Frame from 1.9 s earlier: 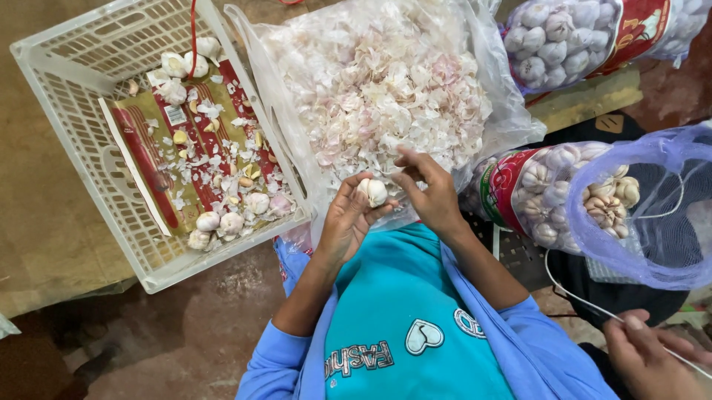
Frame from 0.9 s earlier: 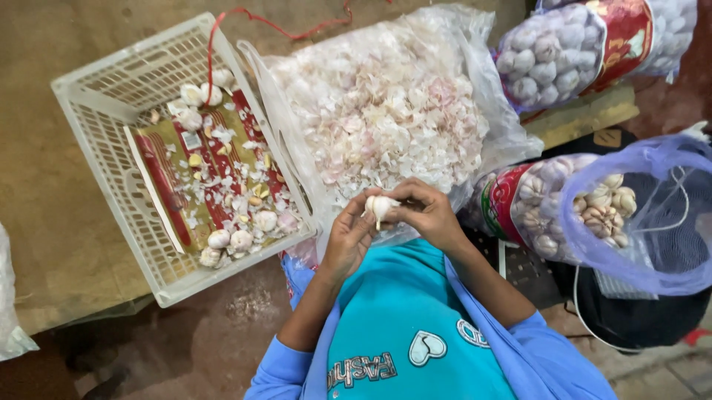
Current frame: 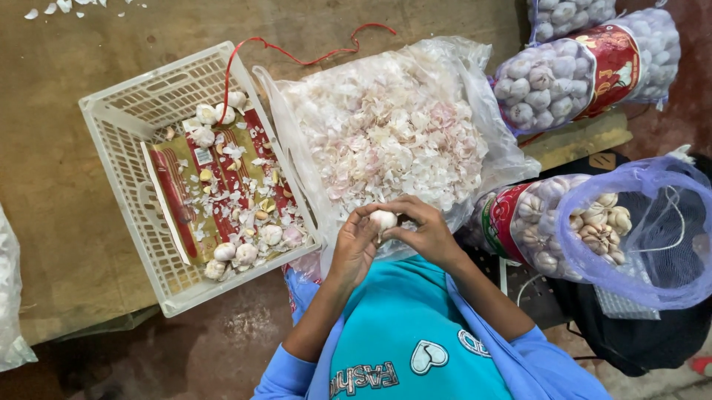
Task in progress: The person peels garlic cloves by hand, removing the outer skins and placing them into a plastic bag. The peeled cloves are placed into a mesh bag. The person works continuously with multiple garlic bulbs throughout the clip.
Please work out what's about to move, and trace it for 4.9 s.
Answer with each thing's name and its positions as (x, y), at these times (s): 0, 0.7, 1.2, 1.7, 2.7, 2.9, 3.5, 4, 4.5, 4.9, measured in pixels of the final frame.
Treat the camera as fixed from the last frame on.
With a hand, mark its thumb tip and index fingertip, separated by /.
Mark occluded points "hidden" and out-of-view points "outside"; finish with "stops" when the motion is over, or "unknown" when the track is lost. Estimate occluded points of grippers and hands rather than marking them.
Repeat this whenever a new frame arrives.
left hand: (375, 222)/(375, 210) (371, 218)/(378, 203) (388, 231)/(362, 192) (390, 228)/(385, 195) (394, 227)/(366, 193) (395, 230)/(386, 207) (379, 230)/(343, 188) (368, 226)/(351, 199) (368, 227)/(367, 205) (363, 223)/(370, 206)
right hand: (380, 235)/(379, 206) (401, 201)/(397, 194) (395, 220)/(393, 198) (399, 210)/(396, 207) (396, 215)/(397, 199) (401, 210)/(393, 191) (389, 223)/(390, 200) (380, 230)/(380, 199) (384, 227)/(385, 212) (389, 222)/(385, 216)

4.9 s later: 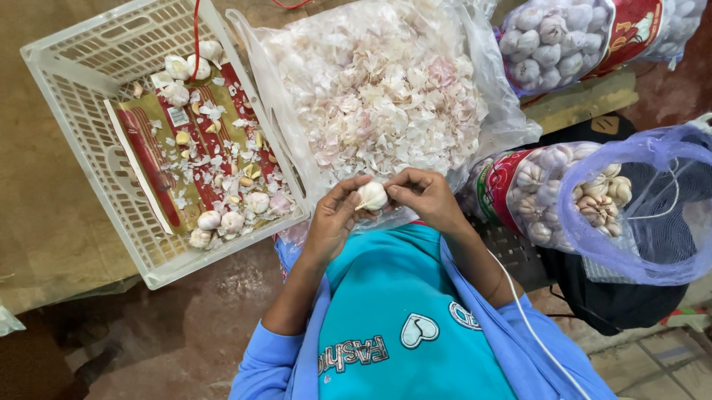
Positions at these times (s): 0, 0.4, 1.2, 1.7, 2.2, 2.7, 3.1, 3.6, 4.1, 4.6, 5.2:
left hand: (358, 194)/(366, 174) (360, 191)/(366, 174) (359, 201)/(370, 183) (362, 205)/(368, 184) (374, 209)/(375, 181) (385, 209)/(375, 176) (385, 210)/(371, 177) (382, 212)/(370, 181) (382, 212)/(376, 178) (375, 215)/(374, 180) (378, 205)/(367, 173)
right hand: (387, 192)/(383, 185) (380, 200)/(379, 183) (395, 175)/(394, 174) (398, 175)/(399, 176) (391, 187)/(388, 191) (392, 189)/(391, 188) (402, 176)/(396, 177) (387, 204)/(386, 185) (390, 202)/(390, 184) (402, 173)/(397, 164) (391, 191)/(385, 178)

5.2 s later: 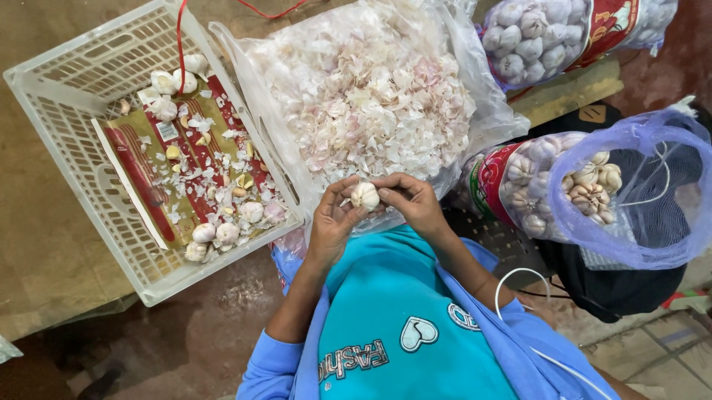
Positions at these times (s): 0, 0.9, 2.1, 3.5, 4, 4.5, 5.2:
left hand: (367, 208)/(354, 176) (361, 193)/(365, 177) (364, 198)/(355, 194) (364, 198)/(360, 183) (339, 187)/(348, 182) (353, 195)/(348, 188) (348, 190)/(343, 191)
right hand: (379, 193)/(372, 181) (381, 198)/(376, 181) (377, 198)/(379, 187) (374, 197)/(370, 187) (371, 194)/(370, 183) (371, 194)/(373, 183) (365, 205)/(362, 170)

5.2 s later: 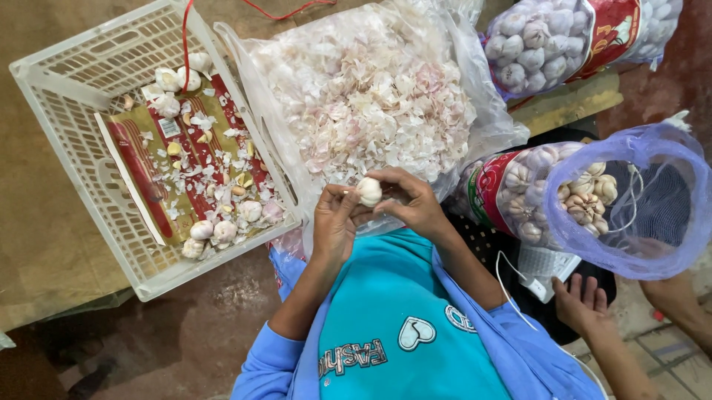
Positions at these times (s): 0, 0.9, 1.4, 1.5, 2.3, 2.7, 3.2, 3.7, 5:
white garlic bulb: (368, 191) (376, 187) (389, 189) (389, 190) (383, 193) (374, 195) (379, 201) (375, 198) hidden
left hand: (354, 191)/(349, 192) (364, 192)/(360, 198) (376, 204)/(390, 204) (377, 204)/(382, 196) (355, 197)/(338, 175) (372, 205)/(364, 180) (381, 213)/(377, 188) (370, 202)/(370, 180) (356, 171)/(357, 163)
right hand: (371, 206)/(369, 172) (386, 196)/(380, 167) (391, 203)/(385, 169) (393, 203)/(385, 170) (381, 210)/(370, 174) (384, 208)/(375, 175) (389, 198)/(383, 186) (388, 201)/(383, 185) (386, 172)/(387, 186)

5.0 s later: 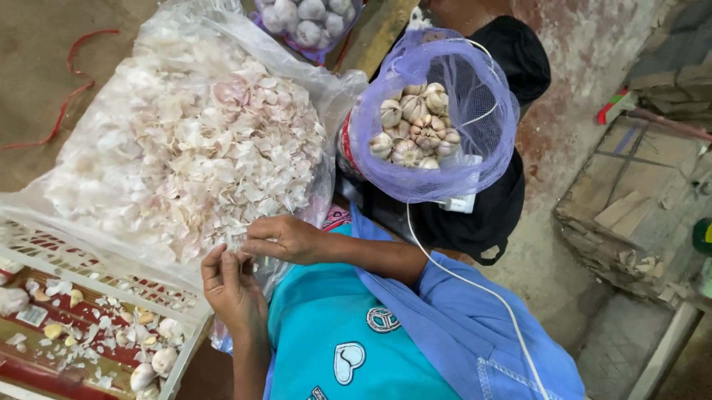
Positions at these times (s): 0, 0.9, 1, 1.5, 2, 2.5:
white garlic bulb: hidden (263, 271) (268, 267) (247, 279) stops
left hand: (227, 257)/(222, 248) (271, 277)/(257, 256) (269, 277)/(257, 254) (248, 281)/(238, 259) (233, 289)/(239, 261) (226, 288)/(245, 261)
right hand: (245, 247)/(261, 251) (256, 209)/(245, 239) (248, 224)/(239, 228) (252, 274)/(240, 273) (243, 262)/(236, 263) (252, 260)/(249, 257)

